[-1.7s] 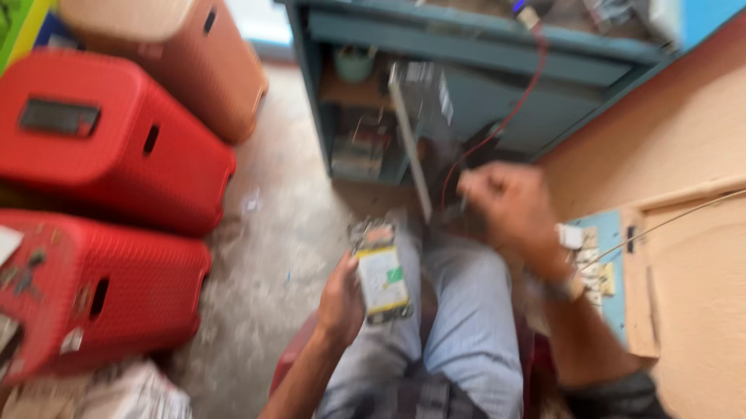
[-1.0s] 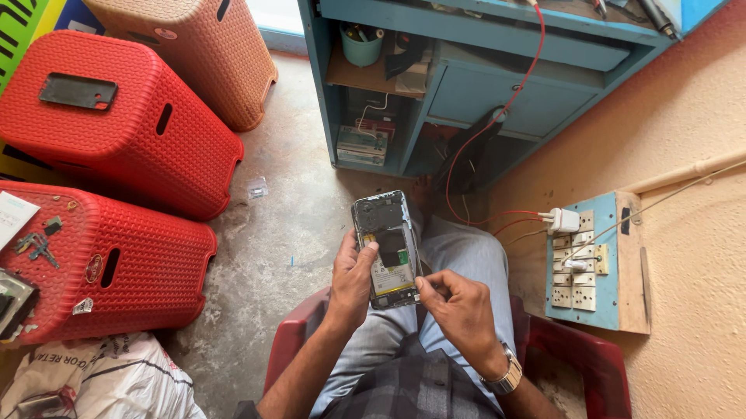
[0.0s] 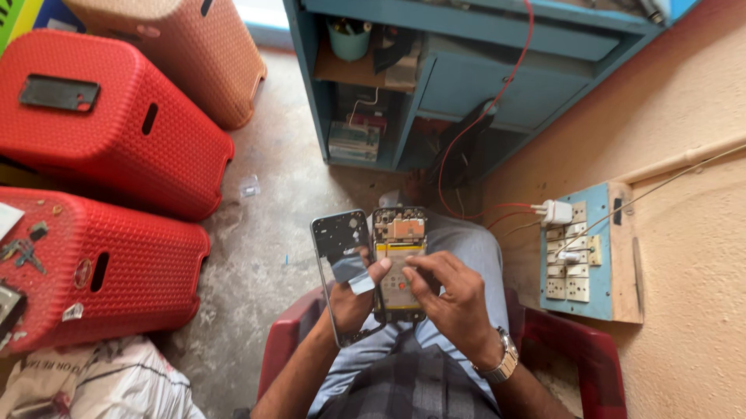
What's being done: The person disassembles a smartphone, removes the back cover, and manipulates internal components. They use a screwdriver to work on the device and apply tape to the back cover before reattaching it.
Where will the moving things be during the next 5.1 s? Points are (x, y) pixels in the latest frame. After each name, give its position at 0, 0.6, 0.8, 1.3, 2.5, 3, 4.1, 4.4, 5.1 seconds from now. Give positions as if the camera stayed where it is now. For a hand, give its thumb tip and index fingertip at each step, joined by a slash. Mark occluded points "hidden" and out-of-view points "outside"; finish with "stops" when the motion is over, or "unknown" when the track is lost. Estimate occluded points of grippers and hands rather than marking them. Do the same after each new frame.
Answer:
opened smartphone: (401, 263) (402, 264) (403, 265) (403, 263) (404, 262) (404, 263) (401, 259) (401, 260) (383, 242)
left hand: (386, 261)/(398, 253) (387, 262)/(396, 261) (387, 262)/(395, 264) (387, 263)/(395, 266) (389, 266)/(396, 265) (389, 267)/(395, 265) (386, 265)/(396, 259) (386, 264)/(395, 258) (366, 249)/(371, 255)
right hand: (407, 273)/(409, 261) (401, 275)/(393, 246) (400, 274)/(391, 244) (399, 277)/(388, 244) (397, 279)/(392, 246) (397, 280)/(394, 250) (390, 277)/(392, 251) (392, 278)/(390, 248) (368, 298)/(375, 262)

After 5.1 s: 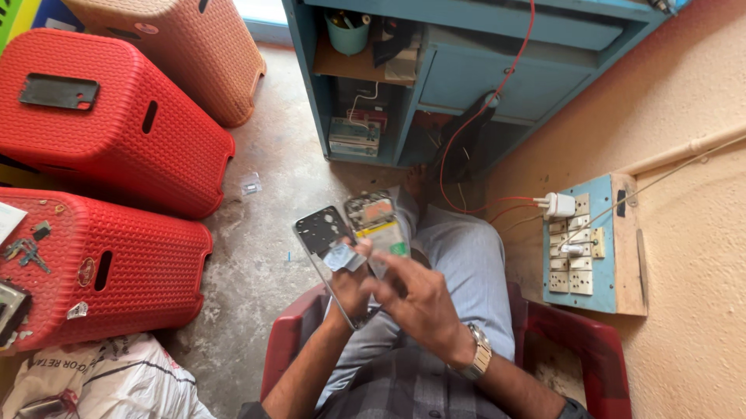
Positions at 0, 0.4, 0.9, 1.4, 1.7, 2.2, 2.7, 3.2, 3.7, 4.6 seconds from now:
opened smartphone: (380, 236) (367, 235) (392, 223) (394, 226) (403, 241) (430, 263) (448, 279) (457, 275) (462, 286) (468, 295)
phone back frame with light blue rim: (335, 265) (340, 255) (389, 219) (393, 224) (403, 241) (430, 263) (448, 279) (457, 275) (462, 286) (468, 295)
left hand: (363, 244)/(369, 250) (357, 237)/(356, 233) (387, 235)/(378, 191) (360, 211)/(380, 198) (374, 223)/(395, 220) (404, 237)/(423, 236) (416, 242)/(437, 244) (426, 238)/(450, 240) (441, 257)/(457, 255) (452, 280)/(468, 277)
right hand: (365, 293)/(372, 256) (366, 308)/(371, 288) (427, 257)/(422, 248) (428, 257)/(430, 246) (439, 243)/(436, 227) (466, 237)/(458, 223) (470, 269)/(478, 245) (485, 281)/(486, 266) (493, 269)/(490, 255) (501, 291)/(494, 277)

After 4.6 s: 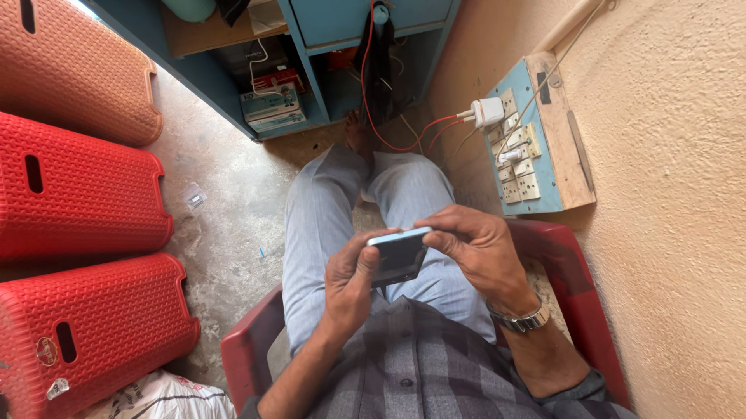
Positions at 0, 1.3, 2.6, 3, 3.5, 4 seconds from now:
opened smartphone: (396, 255) (405, 210) (386, 238) (393, 266) (393, 268) (401, 272)
phone back frame with light blue rim: (396, 255) (405, 210) (386, 238) (393, 266) (393, 268) (401, 272)
left hand: (371, 249)/(394, 235) (384, 264)/(397, 252) (349, 239)/(371, 234) (359, 238)/(376, 234) (361, 245)/(386, 245) (372, 278)/(406, 256)
right hand: (426, 239)/(418, 225) (433, 209)/(420, 207) (422, 252)/(409, 251) (415, 226)/(400, 229) (418, 217)/(402, 222) (420, 222)/(408, 234)

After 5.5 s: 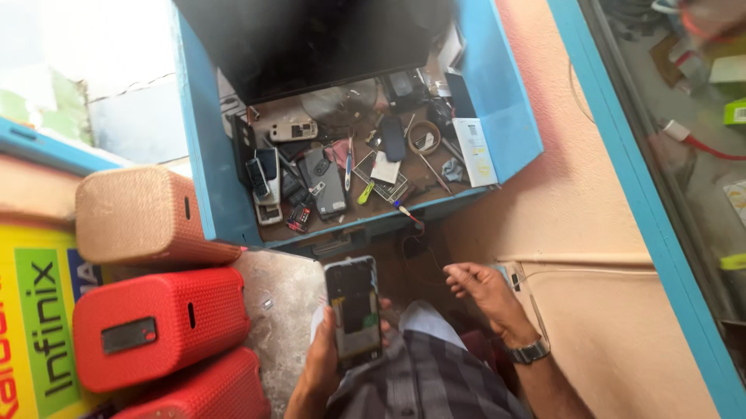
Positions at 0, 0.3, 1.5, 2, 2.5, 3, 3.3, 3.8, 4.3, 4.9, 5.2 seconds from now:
opened smartphone: (354, 310) (320, 258) (294, 182) (300, 174) (304, 181) (365, 196) (389, 277) (437, 293) (440, 292) (371, 280) (283, 246)
phone back frame with light blue rim: (354, 310) (320, 258) (294, 182) (300, 174) (304, 181) (369, 196) hidden hidden hidden hidden hidden
left hand: (323, 309)/(368, 297) (285, 257)/(340, 247) (262, 176)/(312, 167) (288, 170)/(319, 161) (277, 176)/(325, 172) (359, 241)/(354, 190) (366, 260)/(367, 223) (402, 268)/(406, 258) (404, 274)/(404, 260) (370, 285)/(371, 273) (281, 254)/(283, 234)
right hand: (456, 271)/(447, 270) (475, 252)/(469, 250) (478, 145)/(481, 140) (462, 136)/(462, 128) (405, 151)/(405, 143) (353, 218)/(361, 208) (400, 269)/(407, 276) (451, 308)/(441, 296) (458, 303)/(448, 302) (427, 279)/(425, 268) (359, 257)/(360, 252)

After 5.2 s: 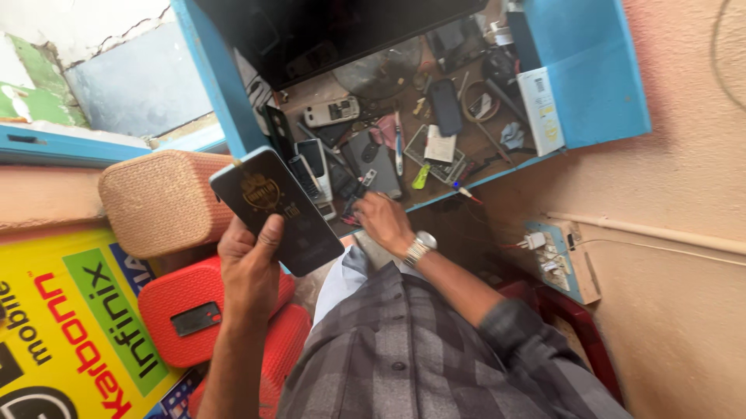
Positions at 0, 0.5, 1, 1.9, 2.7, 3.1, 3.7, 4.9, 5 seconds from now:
opened smartphone: (277, 212) (298, 200) (325, 193) (333, 186) (415, 237) (365, 211) (400, 223) (390, 197) (393, 197)
small red tool: hidden hidden hidden hidden (434, 225) (417, 189) (418, 218) (407, 194) (410, 195)
small dark blue phone cover: (445, 106) (445, 106) (454, 98) (433, 112) (433, 112) (433, 112) (433, 112) (529, 112) (530, 118)
left hand: (277, 221)/(277, 196) (294, 202)/(299, 181) (325, 192)/(326, 172) (335, 185)/(328, 167) (425, 238)/(424, 228) (371, 209)/(373, 201) (412, 224)/(410, 215) (401, 198)/(401, 193) (403, 199)/(403, 193)
right hand: (357, 213)/(357, 208) (349, 205)/(349, 207) (445, 108)/(448, 105) (434, 54)/(438, 51) (438, 231)/(427, 227) (425, 202)/(410, 195) (425, 224)/(422, 217) (474, 129)/(475, 122) (458, 127)/(456, 121)

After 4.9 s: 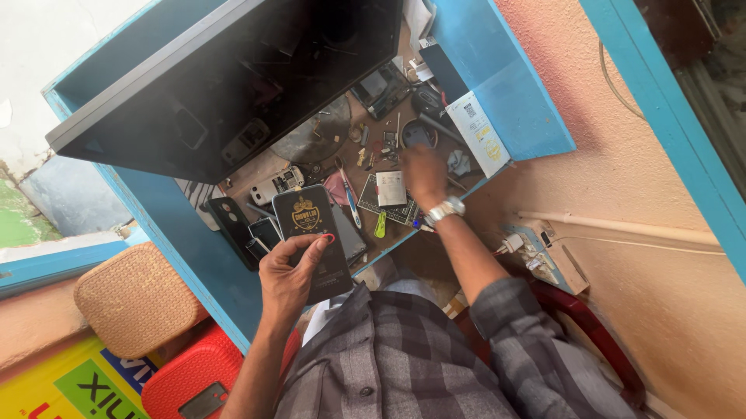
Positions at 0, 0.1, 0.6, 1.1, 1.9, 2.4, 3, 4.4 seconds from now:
opened smartphone: (312, 243) (315, 244) (312, 242) (307, 241) (302, 241) (296, 236) (312, 234) (338, 244)
small red tool: (329, 237) (331, 238) (328, 235) (323, 234) (318, 233) (318, 226) (326, 224) (353, 247)
left hand: (322, 243)/(324, 237) (323, 243)/(326, 238) (322, 242)/(324, 235) (316, 240)/(319, 233) (311, 239)/(314, 233) (307, 231)/(309, 225) (319, 233)/(326, 225) (349, 257)/(350, 246)
right hand: (403, 161)/(403, 155) (389, 163)/(386, 158) (389, 146)/(388, 145) (380, 149)/(378, 146) (376, 146)/(380, 141) (330, 230)/(329, 225) (327, 246)/(329, 230) (372, 260)/(349, 253)

